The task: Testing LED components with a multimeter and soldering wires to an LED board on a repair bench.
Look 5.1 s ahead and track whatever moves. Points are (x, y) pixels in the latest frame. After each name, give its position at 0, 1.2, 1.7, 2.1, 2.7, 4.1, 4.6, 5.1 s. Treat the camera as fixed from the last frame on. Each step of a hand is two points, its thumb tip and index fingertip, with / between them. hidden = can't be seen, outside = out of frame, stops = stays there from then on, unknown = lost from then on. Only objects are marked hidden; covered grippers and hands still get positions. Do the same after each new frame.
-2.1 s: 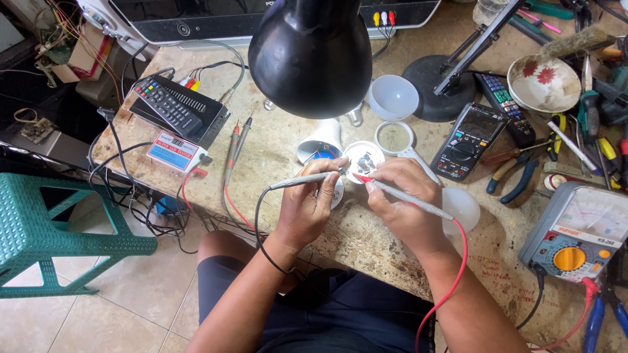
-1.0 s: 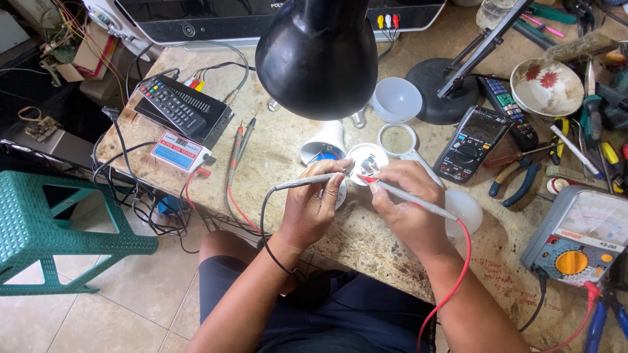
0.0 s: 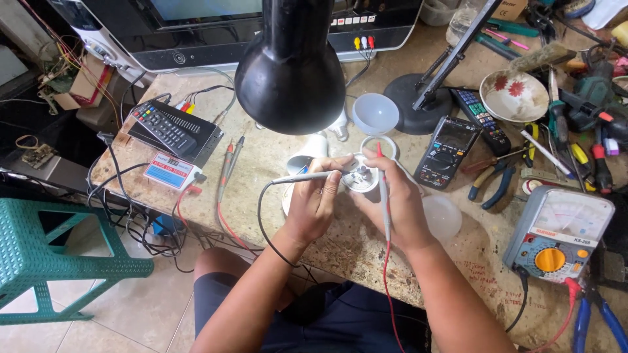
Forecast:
grey multimeter probe with red tip and lead: (384, 194) (382, 194) (402, 202) (409, 188) (404, 187) (399, 187) stops
right hand: (350, 194)/(365, 163) (345, 198)/(375, 163) (376, 175)/(380, 157) (378, 175)/(381, 165) (374, 178)/(372, 170) stops

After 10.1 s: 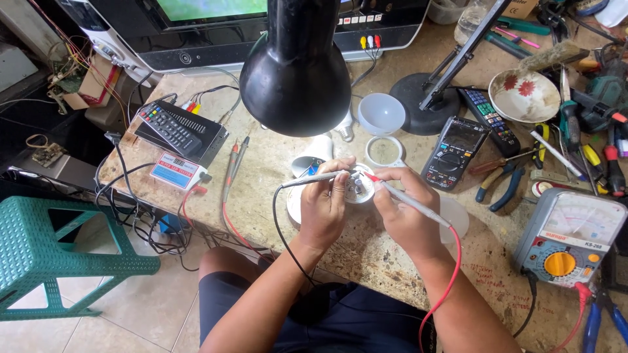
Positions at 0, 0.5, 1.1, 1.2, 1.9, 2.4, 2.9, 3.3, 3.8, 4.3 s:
grey multimeter probe with black lead: (316, 178) (324, 174) (321, 157) (318, 150) (323, 205) (322, 200) (322, 198) (321, 196) stops
grey multimeter probe with red tip and lead: (407, 199) (414, 197) (417, 195) (417, 197) (419, 198) (424, 200) (432, 179) (426, 182) stops
left hand: (344, 172)/(348, 171) (352, 172)/(354, 170) (345, 157)/(357, 159) (340, 149)/(353, 152) (351, 198)/(357, 193) (349, 194)/(354, 191) stops
right hand: (381, 183)/(377, 178) (385, 184)/(385, 179) (388, 177)/(388, 161) (383, 180)/(386, 164) (382, 182)/(388, 171) (394, 173)/(391, 166) (390, 174)/(383, 173) (390, 182)/(382, 183) stops

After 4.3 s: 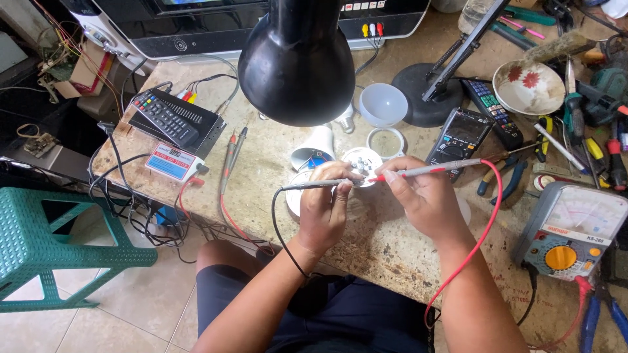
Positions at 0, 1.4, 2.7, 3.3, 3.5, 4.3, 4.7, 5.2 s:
grey multimeter probe with black lead: (319, 183) (318, 182) (318, 181) (309, 206) (300, 220) (321, 258) (323, 261) (339, 233)
grey multimeter probe with red tip and lead: (427, 170) (426, 168) (426, 169) (395, 188) (399, 197) (413, 239) (415, 248) (436, 240)
white LED bulb base with exposed circuit board: (362, 167) (362, 168) (361, 166) (360, 188) (365, 202) (375, 240) (373, 251) (394, 229)
left hand: (348, 181)/(352, 179) (347, 182)/(351, 180) (348, 180)/(351, 179) (339, 204)/(345, 198) (329, 220)/(342, 214) (357, 249)/(342, 219) (356, 250)/(348, 222) (377, 220)/(368, 199)
right hand: (389, 172)/(382, 174) (388, 174)/(382, 178) (388, 172)/(381, 174) (375, 180)/(380, 166) (380, 190)/(382, 182) (393, 228)/(398, 220) (392, 253)/(397, 230) (408, 233)/(423, 220)

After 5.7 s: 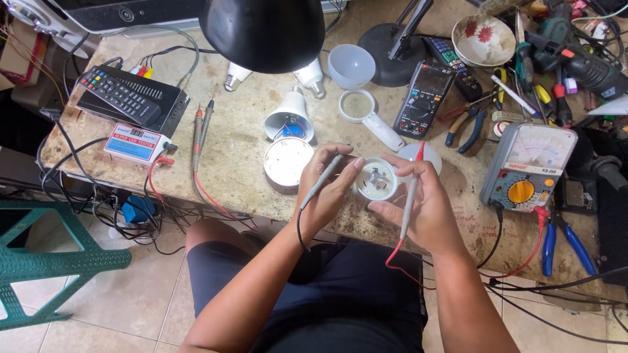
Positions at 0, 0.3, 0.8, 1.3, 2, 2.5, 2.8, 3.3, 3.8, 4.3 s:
grey multimeter probe with black lead: (322, 179) (321, 188) (302, 191) (306, 191) (311, 175) (317, 179) (315, 183) (315, 191) (318, 200) (320, 204)
grey multimeter probe with red tip and lead: (411, 193) (407, 205) (400, 200) (387, 179) (400, 186) (434, 183) (414, 178) (420, 184) (415, 190) (409, 194)
white LED bulb base with exposed circuit board: (376, 179) (379, 188) (377, 180) (362, 166) (364, 169) (363, 163) (361, 166) (359, 171) (359, 176) (358, 177)
left hand: (359, 160)/(350, 148) (349, 161)/(350, 149) (330, 183)/(333, 168) (330, 178)/(333, 166) (339, 161)/(341, 150) (343, 161)/(347, 152) (344, 166)/(344, 159) (344, 173)/(344, 164) (348, 177)/(346, 167) (349, 179)/(347, 169)
right hand: (371, 206)/(398, 176) (365, 209)/(396, 189) (359, 195)/(395, 181) (342, 183)/(382, 157) (364, 186)/(383, 159) (404, 151)/(390, 132) (380, 165)/(377, 151) (382, 174)/(383, 159) (377, 176)/(376, 166) (376, 181)/(374, 172)

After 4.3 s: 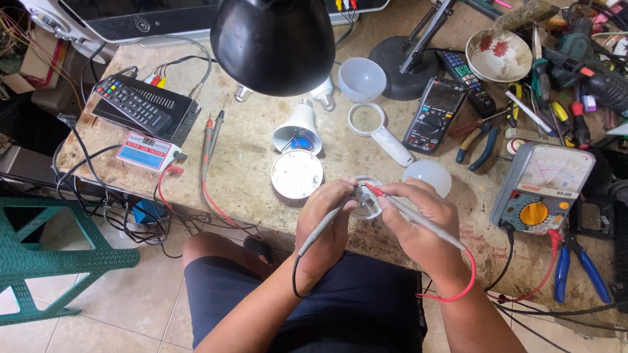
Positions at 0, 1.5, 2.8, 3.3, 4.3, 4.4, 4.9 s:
grey multimeter probe with black lead: (325, 224) (323, 226) (325, 199) (325, 197) (328, 192) (325, 192) (322, 191)
grey multimeter probe with red tip and lead: (416, 217) (403, 221) (406, 237) (406, 236) (415, 223) stops
white LED bulb base with exposed circuit board: (365, 197) (371, 195) (370, 181) stops
right hand: (383, 201)/(382, 192) (378, 198)/(382, 186) (370, 213)/(373, 205) (370, 213)/(371, 207) (378, 206)/(376, 199) (381, 205)/(378, 198) (383, 204)/(381, 196)

